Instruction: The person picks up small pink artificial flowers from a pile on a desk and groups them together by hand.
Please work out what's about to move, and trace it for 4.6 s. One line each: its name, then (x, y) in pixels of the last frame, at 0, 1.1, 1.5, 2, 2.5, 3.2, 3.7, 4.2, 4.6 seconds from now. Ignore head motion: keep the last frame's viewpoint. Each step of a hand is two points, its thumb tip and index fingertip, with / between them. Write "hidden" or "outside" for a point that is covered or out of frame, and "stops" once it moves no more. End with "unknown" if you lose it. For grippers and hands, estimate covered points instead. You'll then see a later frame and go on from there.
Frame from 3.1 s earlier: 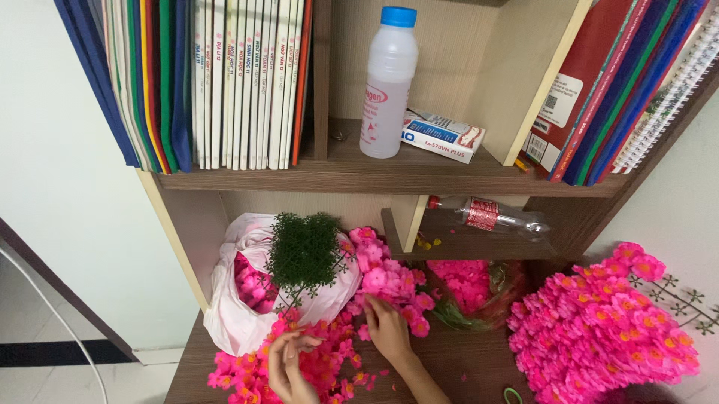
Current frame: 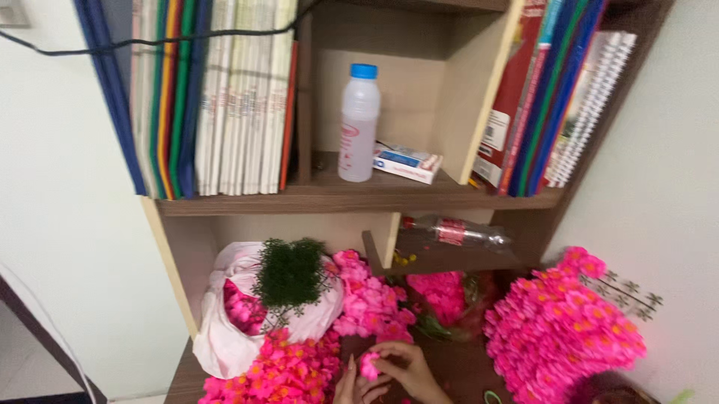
small bunch of pink artificial flowers: (368, 366) (396, 376) (394, 377) (394, 369) (392, 374) (394, 370) (387, 381) (391, 367) (397, 369)
left hand: (353, 361)/(367, 355) (392, 370)/(401, 374) (392, 368)/(402, 362) (393, 370)/(401, 358) (382, 368)/(397, 362) (388, 370)/(395, 359) (379, 367)/(389, 364) (384, 367)/(392, 357) (403, 378)/(402, 355)
right hand: (373, 362)/(371, 352) (389, 388)/(390, 363) (387, 393)/(389, 359) (391, 387)/(392, 356) (386, 394)/(388, 356) (392, 383)/(389, 357) (392, 381)/(382, 364) (394, 373)/(389, 350) (405, 360)/(408, 384)

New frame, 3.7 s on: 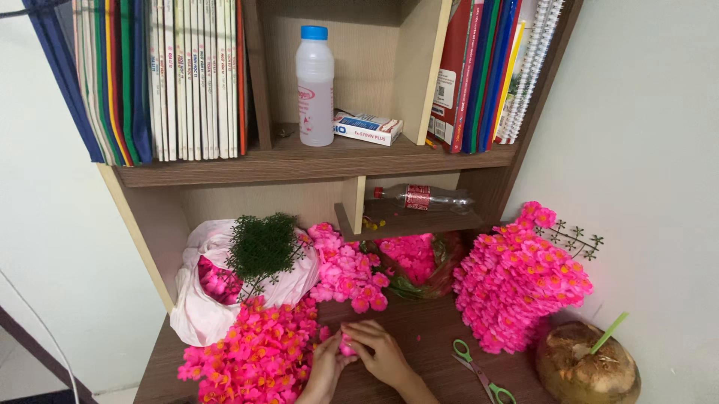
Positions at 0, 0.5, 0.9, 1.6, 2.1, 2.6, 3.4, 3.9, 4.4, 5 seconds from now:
small bunch of pink artificial flowers: (347, 346) (349, 331) (355, 333) (361, 334) (359, 331) (358, 335) (345, 339) (347, 344) (355, 336) (359, 339)
left hand: (341, 335)/(350, 332) (344, 334)/(352, 324) (361, 341)/(360, 320) (356, 338)/(361, 323) (359, 340)/(359, 324) (352, 337)/(357, 325) (353, 334)/(358, 330) (342, 333)/(347, 325) (357, 337)/(360, 330) (367, 344)/(359, 325)
right hand: (349, 342)/(339, 328) (350, 335)/(346, 315) (362, 323)/(365, 345) (364, 325)/(366, 344) (361, 325)/(363, 349) (359, 326)/(359, 350) (370, 317)/(361, 332) (351, 338)/(350, 327) (360, 327)/(364, 334) (362, 326)/(362, 334)

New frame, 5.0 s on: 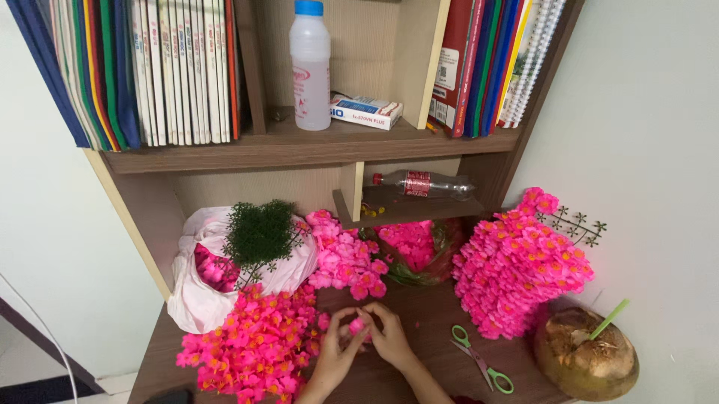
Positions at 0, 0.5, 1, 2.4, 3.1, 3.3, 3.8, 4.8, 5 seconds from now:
left hand: (366, 331)/(358, 312) (361, 338)/(350, 302) (357, 329)/(360, 333) (357, 327)/(359, 314) (362, 329)/(367, 336) (361, 328)/(361, 342) (349, 321)/(355, 324) (359, 333)/(361, 333) (348, 324)/(353, 318)
right hand: (361, 312)/(360, 320) (355, 322)/(357, 325) (357, 317)/(360, 319) (372, 304)/(372, 315) (360, 315)/(361, 318) (358, 317)/(364, 321) (377, 304)/(374, 305) (363, 314)/(361, 314) (370, 309)/(368, 309)

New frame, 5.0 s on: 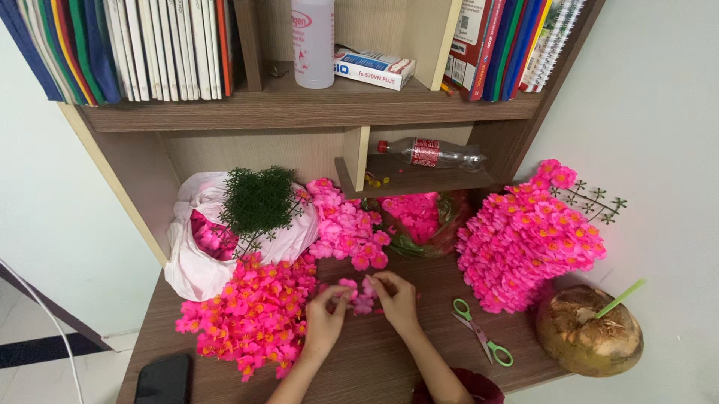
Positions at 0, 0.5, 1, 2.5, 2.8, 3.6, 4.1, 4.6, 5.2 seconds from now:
small bunch of pink artificial flowers: (348, 288) (354, 297) (357, 297) (353, 294) (358, 293) (355, 292) (367, 280) (371, 277) (356, 294)
small pink artificial flower: hidden hidden hidden hidden hidden hidden (338, 284) (361, 300) hidden
left hand: (349, 295)/(354, 288) (348, 291)/(351, 298) (352, 295)/(358, 289) (340, 289)/(344, 283) (340, 285)/(342, 273) (344, 287)/(349, 291) (332, 287)/(336, 285) (356, 307)/(359, 301) (348, 292)/(355, 290)
right hand: (372, 280)/(369, 280) (367, 279)/(361, 280) (358, 290)/(358, 287) (362, 286)/(361, 286) (364, 283)/(363, 283) (364, 283)/(365, 285) (378, 275)/(377, 277) (381, 271)/(380, 277) (362, 285)/(362, 285)

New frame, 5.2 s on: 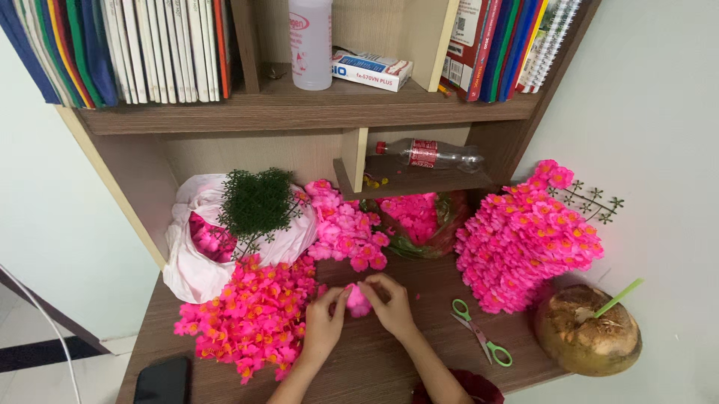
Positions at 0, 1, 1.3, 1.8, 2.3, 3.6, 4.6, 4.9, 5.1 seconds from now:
small bunch of pink artificial flowers: (355, 295) (361, 296) (380, 281) (358, 293) (370, 283) (354, 296) (354, 302) stops
left hand: (348, 293)/(355, 291) (356, 297)/(356, 307) (343, 290)/(345, 289) (360, 298)/(362, 311) (350, 294)/(357, 296) (348, 293)/(353, 291) (346, 294)/(352, 293) stops
right hand: (361, 286)/(362, 287) (365, 284)/(365, 289) (386, 273)/(383, 273) (361, 288)/(362, 288) (378, 277)/(375, 275) (366, 283)/(364, 282) (356, 294)/(352, 288) stops

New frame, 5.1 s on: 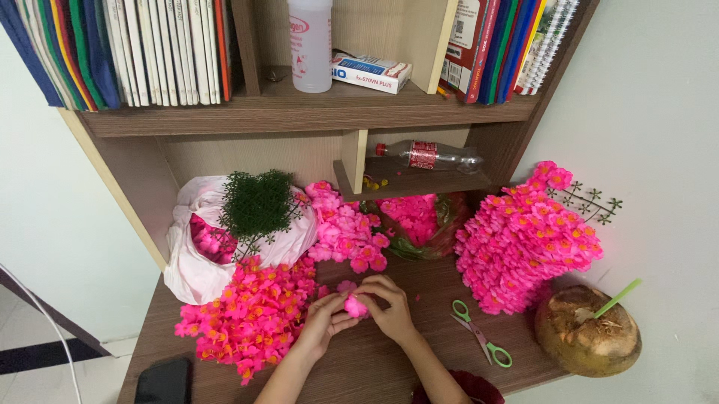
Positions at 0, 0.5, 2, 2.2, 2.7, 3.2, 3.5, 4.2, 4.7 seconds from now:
small bunch of pink artificial flowers: (355, 305) (365, 288) (372, 284) (372, 288) (358, 297) (356, 298) (358, 300) (368, 294) (358, 295)
left hand: (347, 296)/(347, 297) (336, 293)/(343, 287) (357, 298)/(355, 295) (360, 302)/(353, 282) (359, 302)/(364, 309) (359, 300)/(361, 310) (363, 305)/(347, 317) (349, 300)/(349, 274) (358, 302)/(364, 307)
right hand: (357, 295)/(354, 292) (373, 281)/(370, 278) (377, 277)/(375, 268) (378, 279)/(374, 276) (361, 289)/(362, 288) (361, 289)/(362, 283) (360, 290)/(362, 292) (374, 280)/(372, 281) (360, 292)/(360, 281)

